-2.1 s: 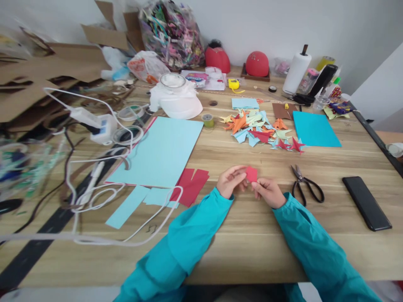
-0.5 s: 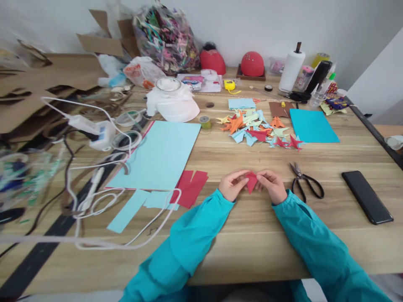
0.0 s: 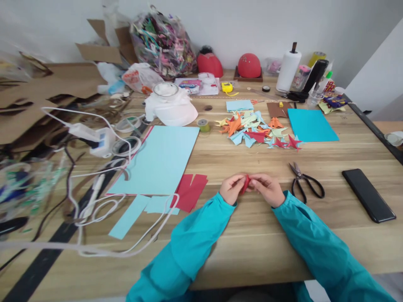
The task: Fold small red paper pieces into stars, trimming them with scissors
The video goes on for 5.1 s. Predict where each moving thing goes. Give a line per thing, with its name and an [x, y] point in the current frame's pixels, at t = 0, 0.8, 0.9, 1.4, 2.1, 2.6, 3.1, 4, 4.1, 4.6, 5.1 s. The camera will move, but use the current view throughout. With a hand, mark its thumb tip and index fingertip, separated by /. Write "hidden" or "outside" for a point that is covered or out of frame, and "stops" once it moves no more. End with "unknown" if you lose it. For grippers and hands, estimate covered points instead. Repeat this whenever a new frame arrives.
small red folded paper star: [246, 183] [251, 179] [250, 179] [252, 180] [252, 182] [252, 185] [256, 181] [254, 182] [253, 182] [251, 182] [256, 179]
left hand: [247, 179]/[249, 178] [248, 179]/[248, 174] [249, 180]/[248, 174] [250, 183]/[251, 169] [251, 182]/[250, 176] [250, 182]/[250, 177] [254, 190]/[254, 178] [255, 189]/[254, 177] [254, 187]/[253, 176] [250, 177]/[247, 173] [257, 191]/[256, 172]
right hand: [253, 182]/[249, 178] [255, 178]/[254, 177] [254, 179]/[253, 175] [257, 177]/[256, 172] [254, 180]/[253, 177] [256, 180]/[255, 177] [257, 177]/[256, 173] [257, 177]/[255, 174] [256, 178]/[254, 175] [253, 180]/[251, 183] [259, 173]/[258, 180]

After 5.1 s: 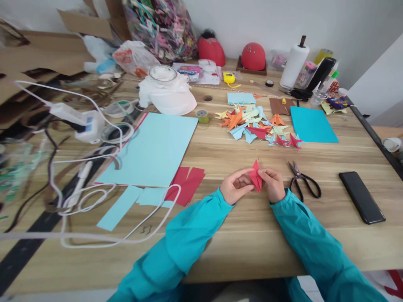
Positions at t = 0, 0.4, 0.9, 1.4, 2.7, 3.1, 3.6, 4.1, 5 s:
small red folded paper star: [256, 176] [255, 178] [251, 178] [250, 174] [248, 187] [245, 185] [253, 179] [253, 186] [250, 182]
left hand: [256, 188]/[256, 169] [255, 188]/[254, 168] [247, 178]/[250, 177] [252, 178]/[247, 170] [251, 177]/[252, 181] [248, 172]/[250, 171] [251, 177]/[250, 174] [253, 181]/[251, 181] [251, 177]/[253, 179]
right hand: [259, 171]/[257, 177] [258, 171]/[256, 177] [253, 176]/[250, 177] [251, 179]/[253, 165] [246, 186]/[250, 189] [243, 187]/[249, 189] [248, 181]/[255, 183] [253, 178]/[255, 177] [255, 176]/[255, 181]

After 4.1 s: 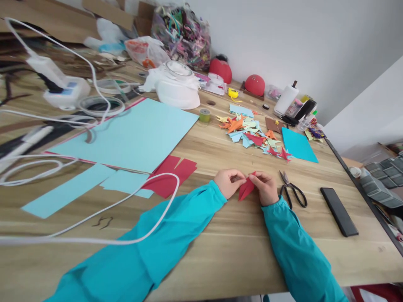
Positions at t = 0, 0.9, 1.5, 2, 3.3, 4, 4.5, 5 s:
small red folded paper star: [247, 186] [245, 181] [241, 182] [239, 185] [241, 180] [238, 176] [245, 172] [243, 173]
left hand: [248, 181]/[246, 181] [248, 175]/[248, 180] [249, 175]/[247, 176] [245, 169]/[245, 174] [247, 173]/[245, 172] [239, 163]/[239, 167] [246, 174]/[245, 156] [244, 171]/[244, 165]
right hand: [250, 177]/[250, 177] [252, 174]/[250, 180] [243, 182]/[246, 186] [242, 183]/[246, 187] [239, 187]/[244, 181] [241, 183]/[243, 185] [246, 178]/[247, 181] [252, 174]/[251, 172]

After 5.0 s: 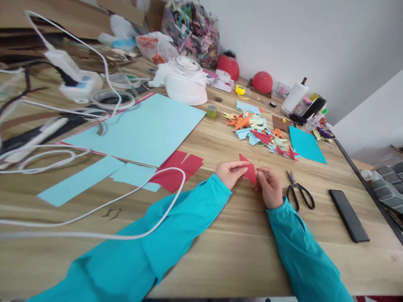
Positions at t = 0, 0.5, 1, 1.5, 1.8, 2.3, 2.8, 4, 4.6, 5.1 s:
left hand: [251, 169]/[251, 163] [251, 175]/[251, 164] [252, 175]/[253, 169] [255, 178]/[255, 176] [254, 178]/[253, 177] [254, 175]/[250, 176] [253, 174]/[246, 176] [256, 168]/[251, 168] [259, 170]/[257, 166] [260, 170]/[256, 166]
right hand: [259, 173]/[257, 170] [254, 179]/[250, 175] [254, 178]/[252, 176] [257, 175]/[259, 178] [256, 174]/[259, 178] [256, 174]/[254, 175] [254, 174]/[254, 177] [260, 168]/[259, 172] [262, 168]/[260, 172] [263, 166]/[259, 172]

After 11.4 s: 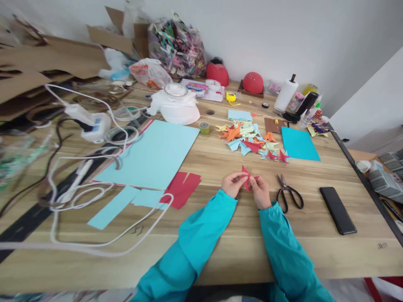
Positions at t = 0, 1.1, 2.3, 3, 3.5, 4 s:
small red folded paper star: [246, 178] [248, 173] [255, 179] [254, 181] [252, 182] [249, 181]
left hand: [248, 177]/[247, 174] [246, 176]/[243, 164] [249, 182]/[253, 180] [249, 181]/[250, 177] [248, 177]/[247, 176] [246, 175]/[244, 175]
right hand: [251, 177]/[250, 184] [253, 176]/[250, 181] [254, 175]/[253, 176] [252, 178]/[251, 179] [250, 180]/[249, 180] [248, 181]/[247, 184]

